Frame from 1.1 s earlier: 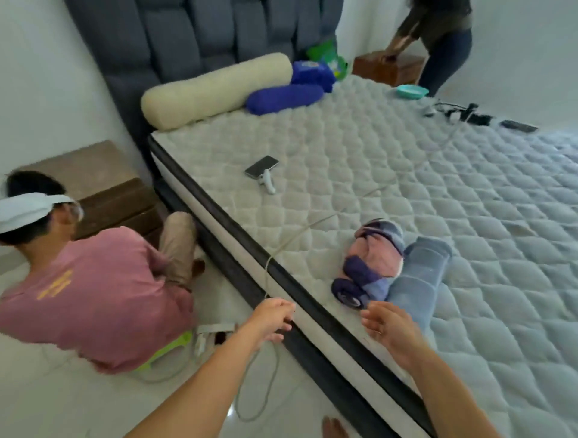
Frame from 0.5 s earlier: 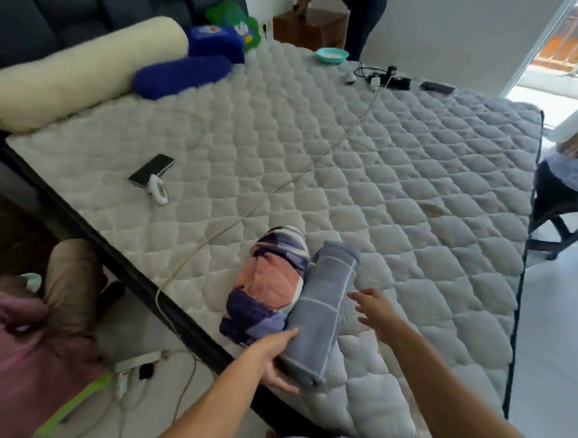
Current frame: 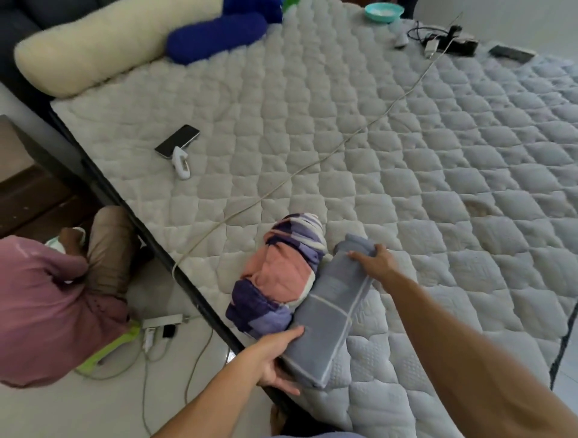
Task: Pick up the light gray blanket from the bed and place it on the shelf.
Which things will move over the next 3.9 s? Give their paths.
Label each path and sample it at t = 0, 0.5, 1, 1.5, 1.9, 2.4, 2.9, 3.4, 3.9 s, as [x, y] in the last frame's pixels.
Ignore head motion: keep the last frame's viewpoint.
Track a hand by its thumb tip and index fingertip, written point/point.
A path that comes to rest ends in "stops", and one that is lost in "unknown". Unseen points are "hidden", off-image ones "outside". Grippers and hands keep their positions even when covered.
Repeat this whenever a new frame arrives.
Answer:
light gray rolled blanket: [330, 310] [301, 346] outside hidden hidden hidden hidden hidden hidden
left hand: [310, 330]/[300, 347] [270, 373]/[270, 381] outside unknown
right hand: [350, 250]/[371, 246] [331, 266]/[352, 258] outside unknown

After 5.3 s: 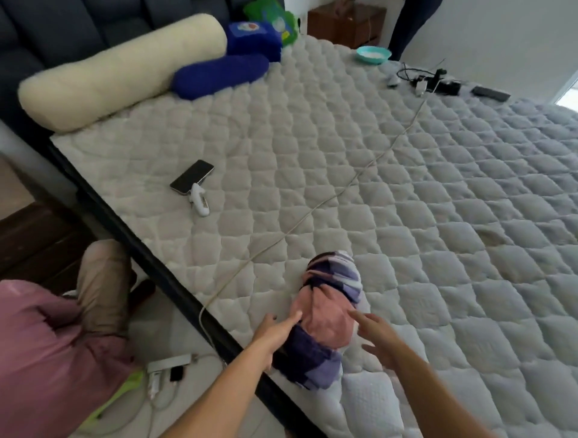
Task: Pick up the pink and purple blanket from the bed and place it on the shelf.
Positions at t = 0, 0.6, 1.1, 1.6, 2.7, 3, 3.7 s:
pink and purple rolled blanket: [322, 318] [318, 313] outside hidden hidden hidden hidden
left hand: [302, 309]/[276, 313] [317, 321]/[297, 325] outside unknown
right hand: [345, 310]/[350, 318] [324, 314]/[322, 316] outside/[171, 423] unknown

